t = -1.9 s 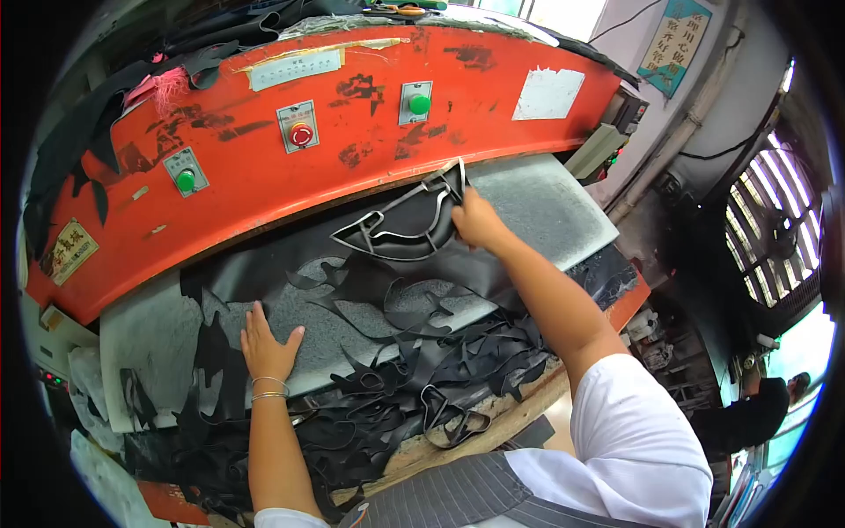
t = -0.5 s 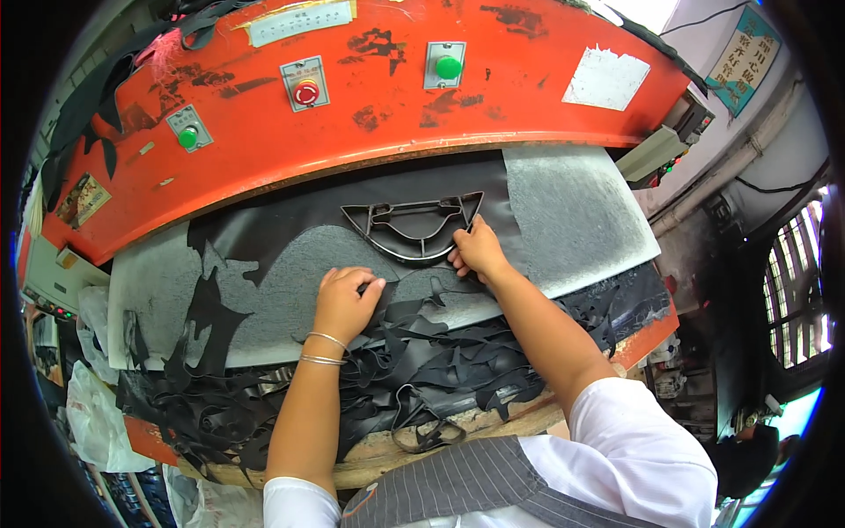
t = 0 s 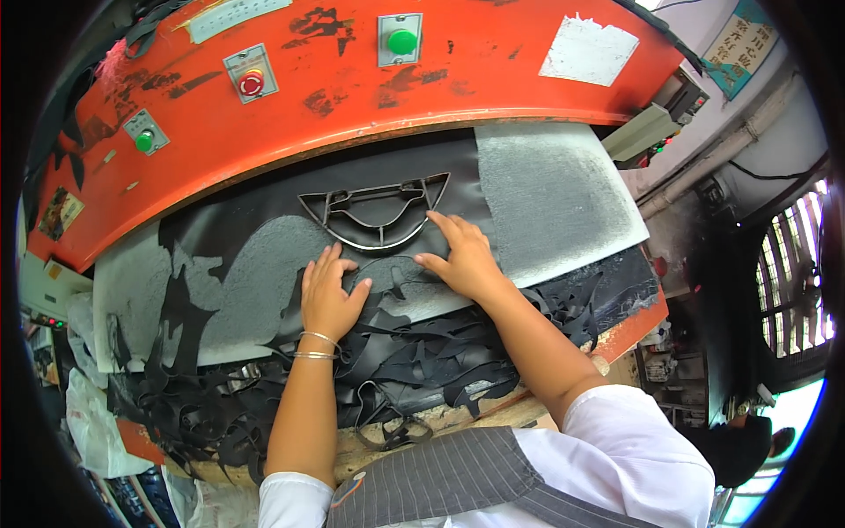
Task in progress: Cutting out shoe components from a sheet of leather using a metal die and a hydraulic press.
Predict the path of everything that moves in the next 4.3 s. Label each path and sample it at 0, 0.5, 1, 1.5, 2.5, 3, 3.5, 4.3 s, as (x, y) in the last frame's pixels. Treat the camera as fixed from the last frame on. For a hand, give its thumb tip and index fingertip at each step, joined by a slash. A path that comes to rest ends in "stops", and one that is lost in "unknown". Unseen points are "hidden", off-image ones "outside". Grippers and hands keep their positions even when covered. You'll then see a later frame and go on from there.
large crescent-shaped metal die: (376, 214) (382, 221) (375, 220) (375, 220) (375, 220) (376, 217) (472, 103) (452, 361)
sliding press table with grey cutting board: (370, 264) (352, 266) (345, 279) (312, 344) (385, 270) (369, 255) stops
left hand: (365, 283)/(350, 269) (372, 290)/(355, 272) (295, 277)/(290, 266) (128, 286)/(134, 302) (356, 452)/(347, 456) (386, 282)/(377, 264) (385, 282)/(374, 268) (486, 416)/(463, 387)
right hand: (419, 262)/(430, 216) (393, 263)/(416, 237) (435, 284)/(456, 238) (440, 170)/(474, 161) (462, 450)/(448, 421) (385, 265)/(379, 239) (500, 180)/(507, 145) (527, 460)/(502, 431)

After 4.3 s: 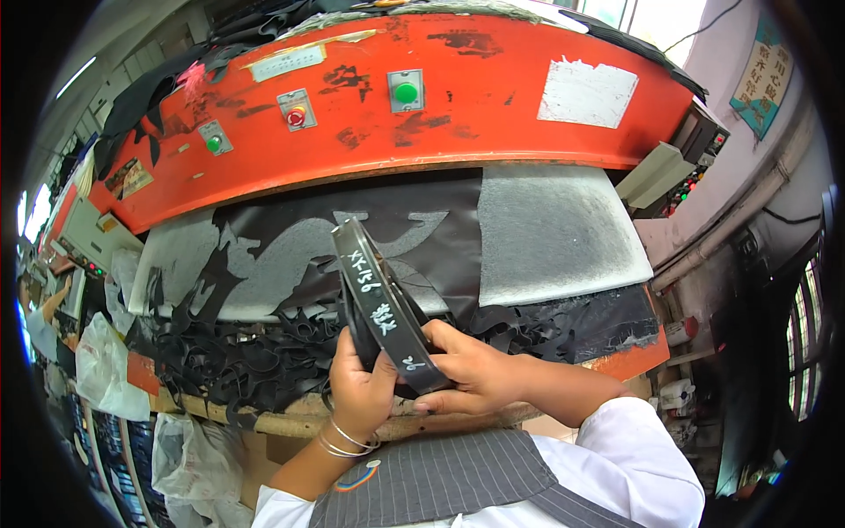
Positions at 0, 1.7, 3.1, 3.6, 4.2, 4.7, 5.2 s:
large crescent-shaped metal die: (383, 306) (476, 220) (451, 243) (457, 225) (454, 224) (447, 235) (448, 236)
left hand: (389, 347)/(383, 325) (183, 460)/(191, 457) (376, 278)/(372, 228) (424, 269)/(417, 252) (442, 297)/(425, 269) (453, 311)/(442, 288) (456, 322)/(446, 297)
right hand: (422, 413)/(406, 374) (420, 241)/(446, 222) (472, 256)/(454, 239) (474, 207)/(461, 206) (478, 237)/(476, 209) stops

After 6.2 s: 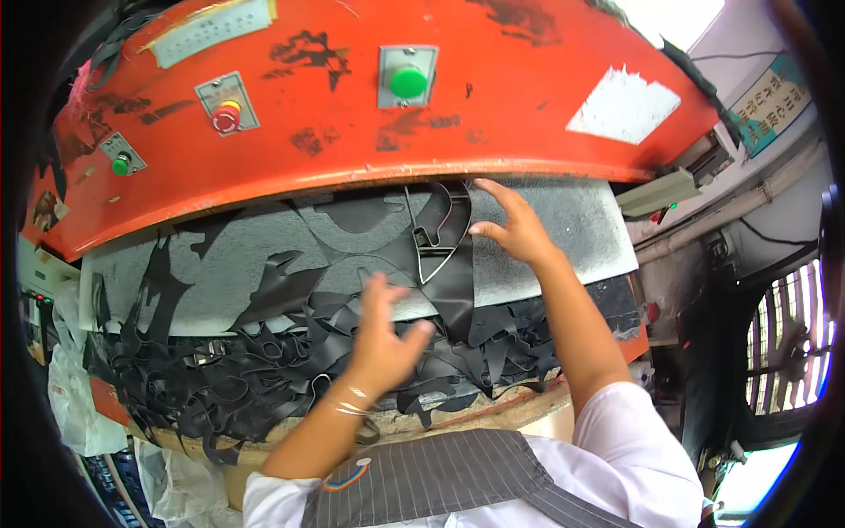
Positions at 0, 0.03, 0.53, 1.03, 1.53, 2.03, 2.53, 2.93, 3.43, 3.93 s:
large crescent-shaped metal die: (436, 227) (436, 227) (436, 227) (436, 227) (436, 227) (423, 224) (425, 215) (472, 187) (556, 366) (518, 389)
black leather sheet: (297, 244) (297, 244) (297, 244) (297, 244) (297, 244) (297, 244) (299, 224) (302, 219) (293, 224) (293, 224)
sliding press table with grey cutting board: (357, 257) (357, 257) (357, 257) (357, 257) (344, 261) (333, 247) stops
left hand: (409, 325)/(388, 289) (383, 315)/(359, 280) (79, 277)/(72, 283) (274, 438)/(270, 438) (329, 449)/(318, 451) (390, 249)/(370, 208) (398, 231)/(379, 198) (398, 225)/(378, 191) (376, 273)/(364, 243) (219, 400)/(214, 390)
right hand: (467, 233)/(472, 189) (467, 233)/(475, 185) (424, 211)/(459, 214) (436, 447)/(443, 415) (451, 443)/(450, 422) (448, 270)/(436, 229) (458, 262)/(439, 230) (506, 257)/(489, 209) (555, 405)/(567, 367) (502, 426)/(508, 388)

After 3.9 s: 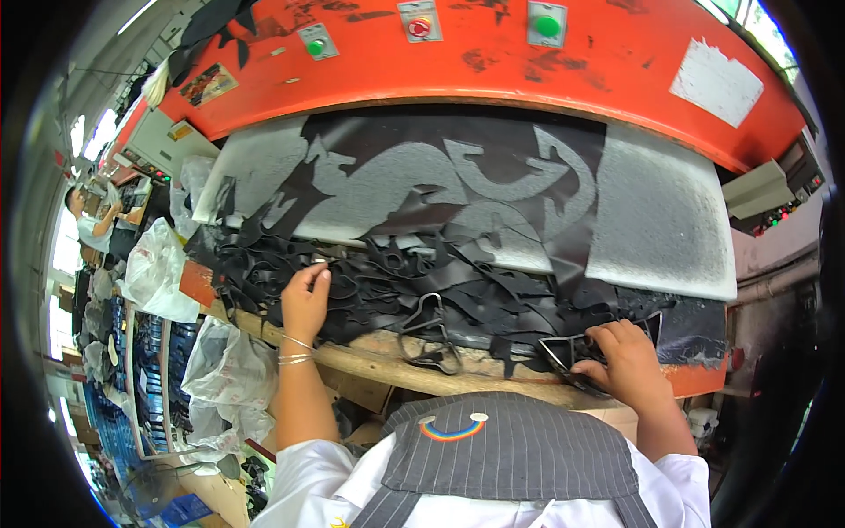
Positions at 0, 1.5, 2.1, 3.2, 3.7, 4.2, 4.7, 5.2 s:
large crescent-shaped metal die: (597, 354) (575, 332) stops
small oval metal die: hidden (401, 232) (554, 178) (555, 180) (555, 180) (555, 180) (555, 180) (621, 182)
black leather sheet: (429, 172) (429, 172) (447, 151) (429, 175) (429, 175) (429, 175) (429, 175) (468, 147)
sliding press table with grey cutting board: (462, 198) (462, 198) (462, 198) (462, 198) (462, 198) (478, 214) (490, 219) (490, 219)
left hand: (328, 271)/(326, 265) (385, 197)/(383, 186) (410, 162)/(403, 149) (502, 180)/(498, 167) (274, 93)/(284, 105) (383, 347)/(381, 345) (476, 284)/(475, 280) (571, 226)/(564, 196)
right hand: (574, 372)/(591, 337) (383, 248)/(398, 232) (564, 186)/(556, 163) (570, 181)/(580, 148) (551, 101)/(571, 105) (458, 383)/(464, 359) (529, 212)/(557, 204) (614, 173)/(634, 164)

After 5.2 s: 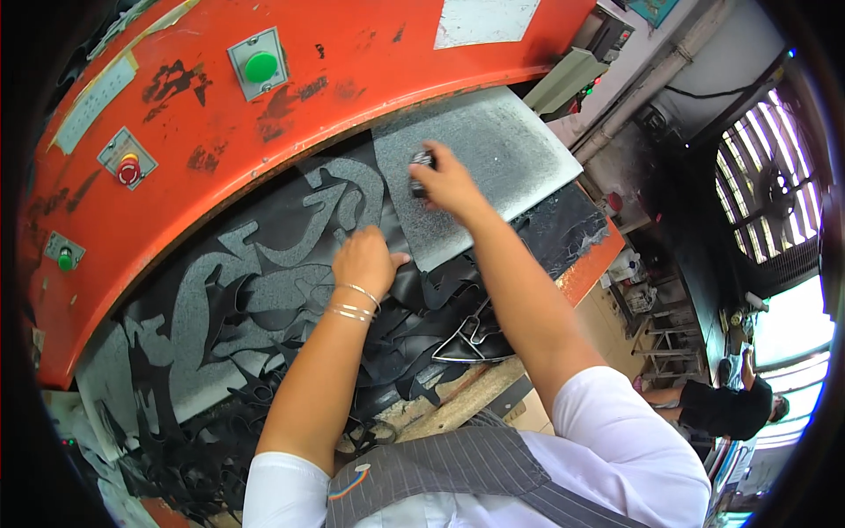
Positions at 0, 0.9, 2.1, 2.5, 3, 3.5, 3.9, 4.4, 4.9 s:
small oval metal die: (421, 173) (400, 236) hidden hidden (400, 241) (449, 189) (383, 216) (385, 214) (374, 256)
black leather sheet: (257, 244) (259, 268) (275, 373) (275, 373) (275, 373) (245, 250) (248, 256) (240, 269) (228, 366)
sliding press table with grey cutting board: (330, 264) (330, 264) (330, 264) (317, 281) (324, 265) (324, 265) (324, 265) (316, 273) (286, 324)
left hand: (402, 257)/(376, 234) (381, 203)/(375, 189) (147, 444)/(118, 446) (350, 481)/(346, 479) (368, 383)/(360, 373) (374, 257)/(367, 256) (375, 252)/(368, 236) (371, 252)/(365, 234) (74, 376)/(84, 367)
right hand: (411, 176)/(425, 147) (412, 265)/(406, 231) (389, 344)/(413, 322) (430, 446)/(430, 420) (386, 294)/(413, 267) (439, 189)/(443, 194) (389, 240)/(388, 203) (392, 241)/(390, 201) (297, 202)/(324, 164)

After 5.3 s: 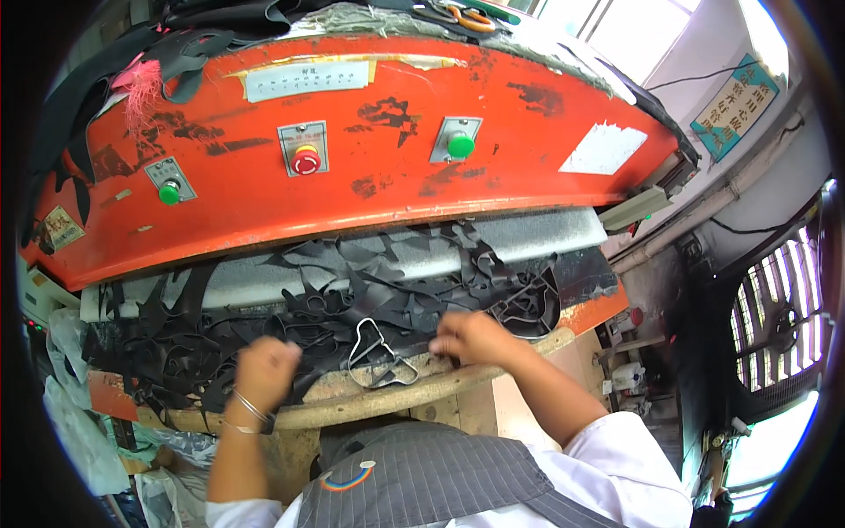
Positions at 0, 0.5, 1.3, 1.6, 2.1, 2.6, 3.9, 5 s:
small oval metal die: (458, 208) (458, 208) (464, 215) (475, 234) (483, 244) (360, 213) (308, 227) hidden
black leather sheet: (304, 261) (304, 261) (325, 222) (332, 217) (306, 197) stops
sliding press table with grey cutting board: (350, 264) (335, 247) (329, 256) stops
black leather offcut: hidden hidden hidden hidden (363, 258) (320, 231) (312, 248) hidden
left hand: (290, 347)/(284, 357) (353, 398)/(348, 398) (321, 269)/(311, 258) (310, 278)/(300, 271) (377, 300)/(366, 289) (304, 243)/(300, 238) (298, 249)/(288, 217) (191, 173)/(184, 192)
right hand: (435, 346)/(445, 333) (437, 385)/(449, 366) (457, 223)/(471, 211) (496, 249)/(470, 237) (488, 252)/(481, 232) (377, 229)/(381, 206) (326, 247)/(331, 222) (433, 100)/(480, 86)

